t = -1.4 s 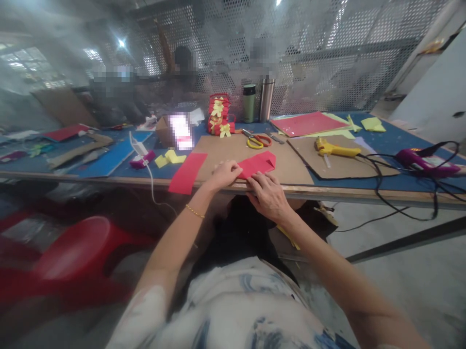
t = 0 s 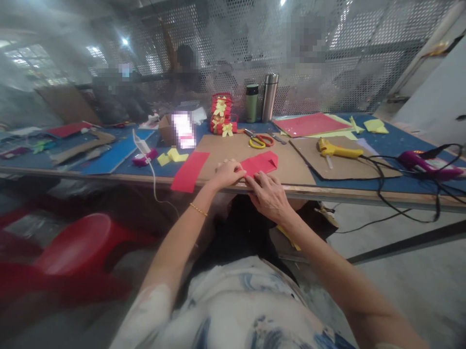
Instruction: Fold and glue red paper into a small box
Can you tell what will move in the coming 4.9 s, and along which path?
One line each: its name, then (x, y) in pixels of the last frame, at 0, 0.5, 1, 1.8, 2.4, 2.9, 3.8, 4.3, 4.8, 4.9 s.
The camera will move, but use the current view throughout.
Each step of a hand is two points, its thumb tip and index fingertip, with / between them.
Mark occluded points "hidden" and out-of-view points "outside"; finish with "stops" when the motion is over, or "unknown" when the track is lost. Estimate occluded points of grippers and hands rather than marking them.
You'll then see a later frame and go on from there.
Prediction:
right hand: (251, 192)/(245, 177) (252, 191)/(247, 179) (251, 192)/(247, 179) (249, 179)/(250, 182) (250, 184)/(247, 180) stops

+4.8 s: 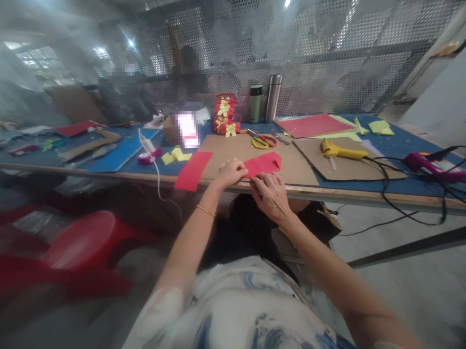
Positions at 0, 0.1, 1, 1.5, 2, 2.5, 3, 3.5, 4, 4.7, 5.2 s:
left hand: (244, 172)/(242, 177) (244, 172)/(242, 177) (244, 173)/(243, 176) (241, 169)/(243, 174) (241, 171)/(242, 174) (241, 171)/(242, 174) (242, 172)/(243, 174) (242, 172)/(243, 174) (243, 169)/(243, 169) (243, 181)/(245, 178) (241, 181)/(241, 176)

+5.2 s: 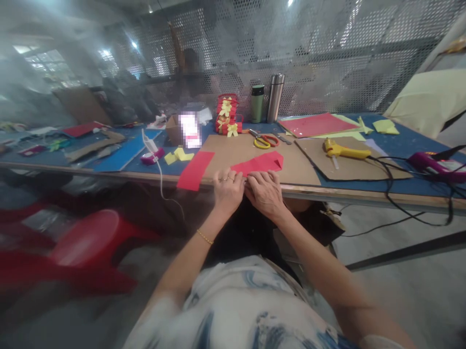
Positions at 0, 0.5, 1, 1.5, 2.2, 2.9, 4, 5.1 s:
right hand: (245, 186)/(246, 184) (244, 186)/(245, 183) (245, 186)/(245, 182) (245, 186)/(244, 183) (245, 186)/(245, 183) (245, 186)/(244, 183) (261, 178)/(257, 176) (250, 182)/(251, 184)

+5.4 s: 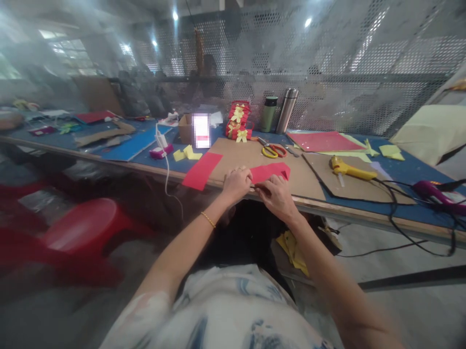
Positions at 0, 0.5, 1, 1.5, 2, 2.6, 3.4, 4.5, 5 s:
left hand: (246, 177)/(251, 181) (246, 177)/(250, 181) (246, 177)/(251, 181) (246, 177)/(251, 181) (253, 181)/(250, 180) (243, 178)/(245, 182) (252, 196)/(251, 179) (250, 197)/(249, 182) (253, 199)/(255, 180)

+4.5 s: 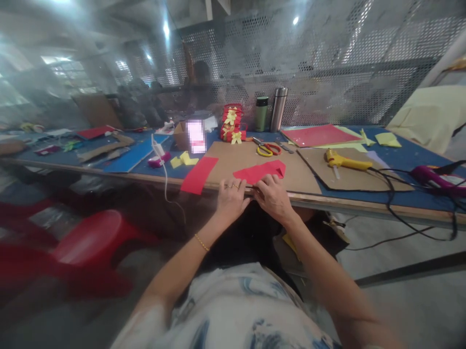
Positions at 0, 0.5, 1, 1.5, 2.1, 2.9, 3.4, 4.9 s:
left hand: (248, 197)/(246, 182) (252, 199)/(252, 180) (253, 191)/(247, 177) (257, 187)/(248, 176) (242, 178)/(244, 178) (244, 182)/(242, 181) (244, 182)/(242, 181) (245, 194)/(248, 182)
right hand: (253, 189)/(254, 191) (259, 187)/(256, 189) (271, 187)/(276, 189) (271, 190)/(273, 185) (280, 181)/(277, 188) (281, 183)/(280, 181) (281, 184)/(282, 182) (268, 199)/(275, 190)

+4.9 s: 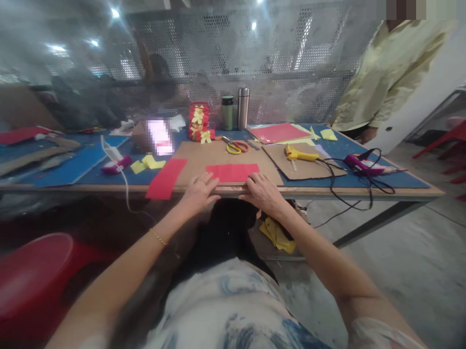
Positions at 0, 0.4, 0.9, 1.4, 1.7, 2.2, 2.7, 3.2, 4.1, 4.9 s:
left hand: (217, 195)/(219, 183) (221, 192)/(218, 186) (223, 187)/(217, 185) (217, 179)/(215, 185) (219, 179)/(216, 180) (215, 174)/(216, 176) (216, 172)/(219, 170) (220, 168)/(220, 168) (223, 170)/(225, 167) (215, 179)/(211, 178)
right hand: (239, 197)/(245, 188) (242, 188)/(247, 187) (241, 187)/(248, 186) (249, 179)/(250, 187) (246, 180)/(246, 183) (244, 175)/(246, 177) (242, 172)/(245, 174) (242, 170)/(244, 169) (242, 170)/(241, 170) (247, 173)/(250, 175)

